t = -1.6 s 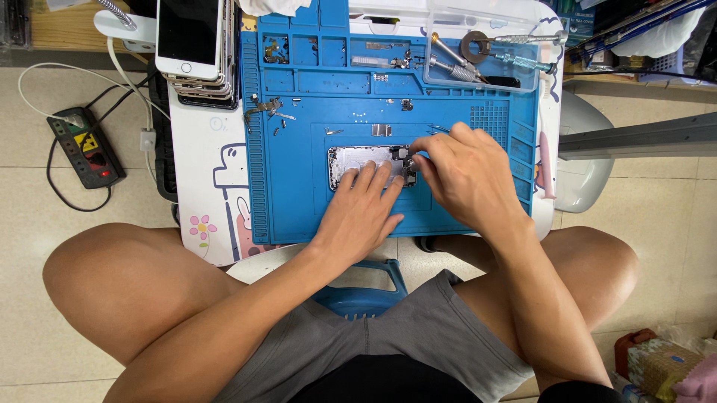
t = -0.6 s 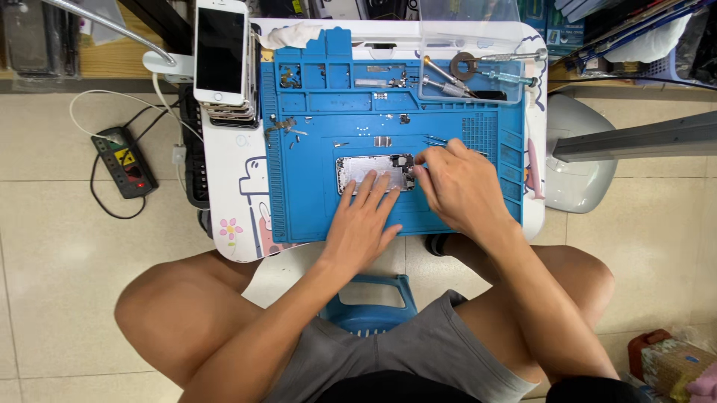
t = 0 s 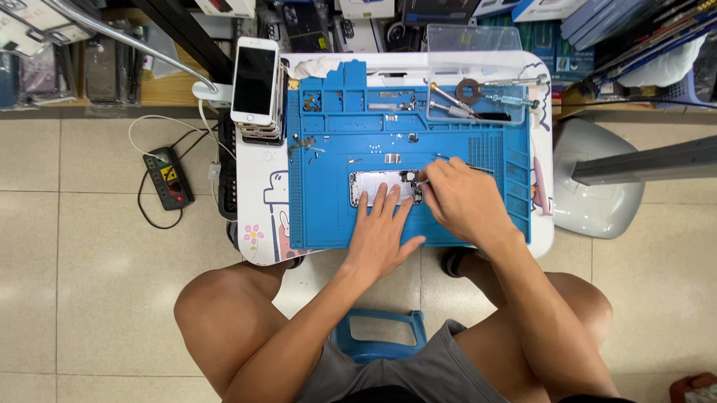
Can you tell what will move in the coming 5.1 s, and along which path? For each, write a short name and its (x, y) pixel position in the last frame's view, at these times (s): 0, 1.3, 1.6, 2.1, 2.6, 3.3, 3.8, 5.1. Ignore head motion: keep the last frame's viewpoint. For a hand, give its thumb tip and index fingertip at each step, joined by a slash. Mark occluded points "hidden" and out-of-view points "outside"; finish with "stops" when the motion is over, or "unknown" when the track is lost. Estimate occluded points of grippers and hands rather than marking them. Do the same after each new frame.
silver precision screwdriver: (423, 184) (425, 185) (426, 184) (461, 158) (511, 109) (497, 109) stops
light blue precision screwdriver: (511, 101) (511, 101) (511, 101) (511, 101) (511, 101) (511, 101) (520, 101) (426, 196)
left hand: (425, 239)/(411, 199) (412, 239)/(412, 197) (413, 237)/(411, 197) (417, 235)/(415, 194) (414, 234)/(406, 200) (393, 229)/(401, 203) (336, 204)/(348, 212) (346, 210)/(351, 215)
right hand: (423, 183)/(432, 185) (416, 181)/(418, 171) (421, 178)/(426, 177) (460, 157)/(463, 152) (511, 116)/(516, 105) (519, 101)/(516, 97) (534, 107)/(533, 97) (423, 194)/(425, 194)

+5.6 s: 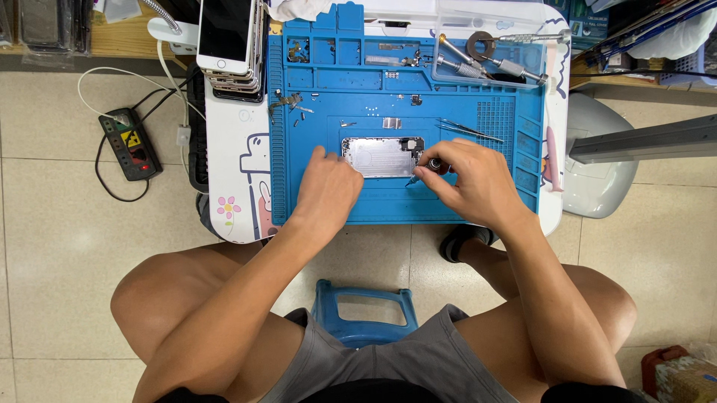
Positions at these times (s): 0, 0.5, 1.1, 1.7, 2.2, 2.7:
light blue precision screwdriver: (428, 168) (427, 177) (525, 105) (520, 101) (507, 104) (503, 105)
left hand: (333, 186)/(339, 192) (366, 175)/(358, 186) (421, 118)/(427, 122) (420, 121)/(425, 127) stops
right hand: (420, 169)/(421, 167) (422, 184)/(418, 180) (490, 100)/(491, 104) (476, 102)/(474, 108) (467, 105)/(467, 110) (464, 106)/(464, 113)

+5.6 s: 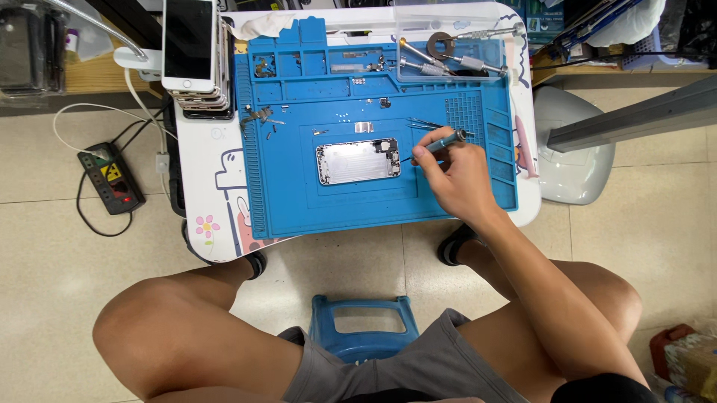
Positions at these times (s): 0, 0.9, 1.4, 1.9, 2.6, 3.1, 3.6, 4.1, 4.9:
light blue precision screwdriver: (437, 146) (422, 161) (419, 161) (414, 164) (404, 162) (398, 160) stops
right hand: (419, 149)/(421, 152) (405, 166)/(407, 163) (401, 168)/(404, 163) (400, 171)/(401, 165) (404, 156)/(401, 156) (398, 158)/(395, 151) stops

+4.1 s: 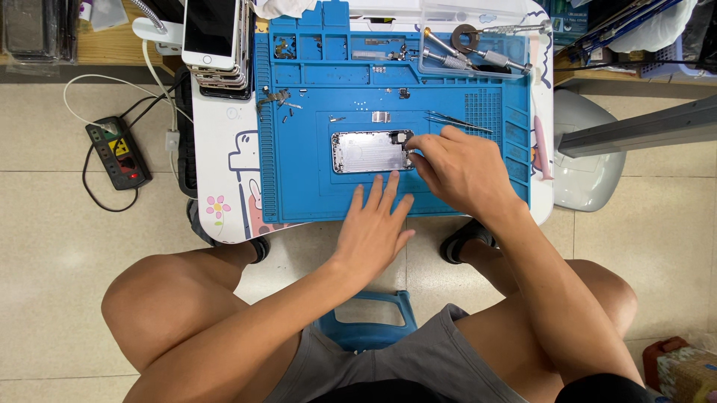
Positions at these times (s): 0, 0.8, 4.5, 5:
left hand: (412, 232)/(409, 197) (408, 229)/(406, 196) (437, 380)/outside (383, 167)/(390, 184)

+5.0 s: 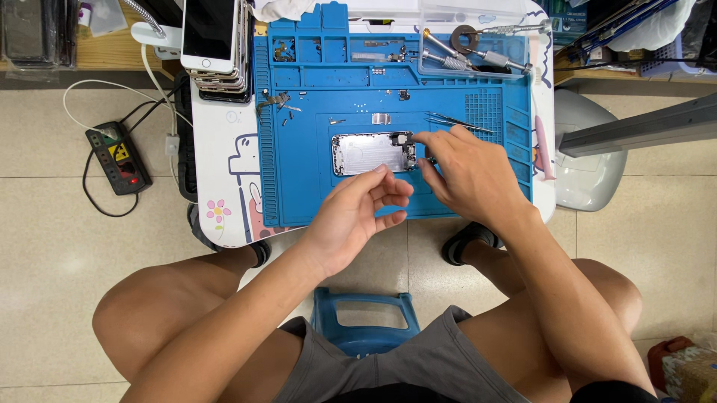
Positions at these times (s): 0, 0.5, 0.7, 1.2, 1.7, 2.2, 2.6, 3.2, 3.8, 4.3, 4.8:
left hand: (385, 169)/(392, 186) (395, 179)/(388, 191) (397, 183)/(386, 185) (396, 205)/(389, 196) (398, 206)/(391, 197) (391, 209)/(393, 195) (396, 216)/(390, 206) (415, 239)/(418, 244) (414, 249)/(423, 253) (429, 259)/(414, 258) (435, 254)/(420, 260)

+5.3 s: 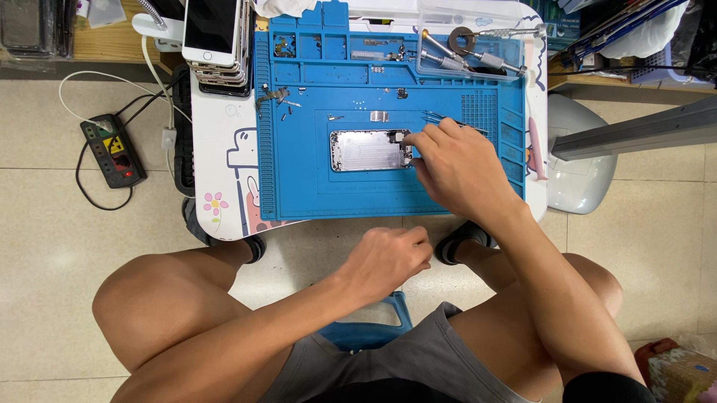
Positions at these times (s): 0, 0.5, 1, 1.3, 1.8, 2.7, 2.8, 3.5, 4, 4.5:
light blue precision screwdriver: (411, 151) (411, 154) (410, 158) (410, 156) (410, 152) (409, 154) (408, 152) (406, 151) (427, 147) (476, 112)
left hand: (432, 257)/(417, 261) (477, 365)/(487, 365) outside/(496, 402) outside (429, 242)/(453, 253) (386, 186)/(383, 179) (385, 195)/(386, 182) (388, 200)/(383, 192) stops
right hand: (413, 158)/(410, 143) (417, 159)/(414, 146) (417, 162)/(411, 146) (416, 160)/(412, 144) (418, 159)/(412, 143) (410, 155)/(412, 152) (411, 156)/(410, 150) (408, 150)/(412, 150) (419, 144)/(417, 136) (467, 102)/(462, 93)

